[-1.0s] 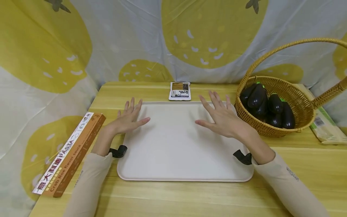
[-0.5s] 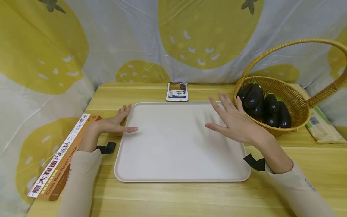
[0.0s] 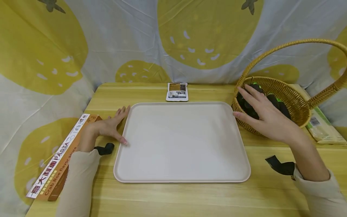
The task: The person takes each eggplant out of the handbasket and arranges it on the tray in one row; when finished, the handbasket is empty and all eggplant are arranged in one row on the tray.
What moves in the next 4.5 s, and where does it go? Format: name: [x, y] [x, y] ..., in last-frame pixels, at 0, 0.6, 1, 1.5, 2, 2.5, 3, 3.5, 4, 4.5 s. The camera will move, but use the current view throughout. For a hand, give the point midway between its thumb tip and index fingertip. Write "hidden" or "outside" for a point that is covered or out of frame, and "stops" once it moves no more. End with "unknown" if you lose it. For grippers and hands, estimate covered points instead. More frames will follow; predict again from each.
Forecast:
dark purple eggplant: [256, 90] [256, 90] [252, 96] [253, 98] [259, 104] [222, 119] [161, 116] [141, 123] [137, 125] [133, 126]
right hand: [235, 101] [257, 85] [253, 86] [252, 89] [258, 98] [219, 113] [155, 111] [134, 118] [131, 119] [129, 121]

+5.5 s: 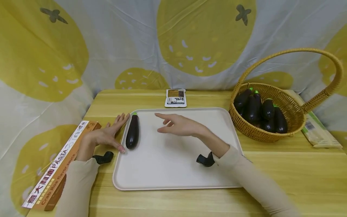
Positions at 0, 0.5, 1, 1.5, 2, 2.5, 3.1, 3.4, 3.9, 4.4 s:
dark purple eggplant: [268, 110] [268, 110] [268, 110] [268, 110] [268, 111] [267, 110] [267, 109] [269, 108] [269, 113] [246, 124]
right hand: [153, 122] [213, 104] [268, 94] [270, 97] [267, 100] [264, 103] [265, 103] [267, 102] [268, 107] [243, 120]

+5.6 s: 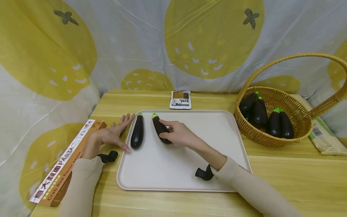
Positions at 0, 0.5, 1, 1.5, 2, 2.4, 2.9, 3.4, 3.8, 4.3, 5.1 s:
dark purple eggplant: [162, 130] [152, 130] [150, 129] stops
right hand: [156, 128] [146, 127] [144, 127] [143, 129] [141, 129] [142, 129] [166, 117] [226, 103] [261, 99] [261, 102] [254, 104]

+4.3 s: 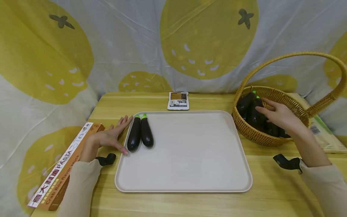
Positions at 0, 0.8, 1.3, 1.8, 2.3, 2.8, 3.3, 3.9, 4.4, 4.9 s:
dark purple eggplant: [256, 113] [255, 115] [256, 115] [257, 114] [260, 113] [264, 117] [261, 132] [217, 135] [178, 129] [159, 131]
right hand: [258, 102] [251, 103] [252, 106] [255, 106] [259, 104] [263, 108] [257, 124] [210, 128] [173, 124] [154, 125]

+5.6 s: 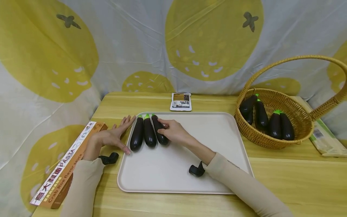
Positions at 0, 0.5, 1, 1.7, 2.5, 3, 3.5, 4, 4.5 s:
right hand: [154, 124] [153, 125] [153, 125] [153, 124] [180, 115] [225, 110] [254, 100] [249, 96] [247, 97]

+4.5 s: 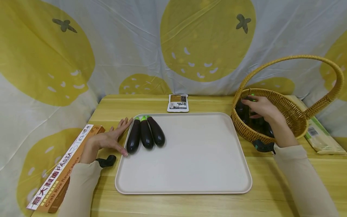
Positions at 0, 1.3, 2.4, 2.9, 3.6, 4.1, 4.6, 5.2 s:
dark purple eggplant: [243, 105] [249, 107] [259, 120] [249, 131] [207, 128] [180, 129] [170, 130] [168, 132]
right hand: [243, 97] [248, 101] [257, 115] [246, 125] [202, 125] [175, 126] [164, 128] [161, 131]

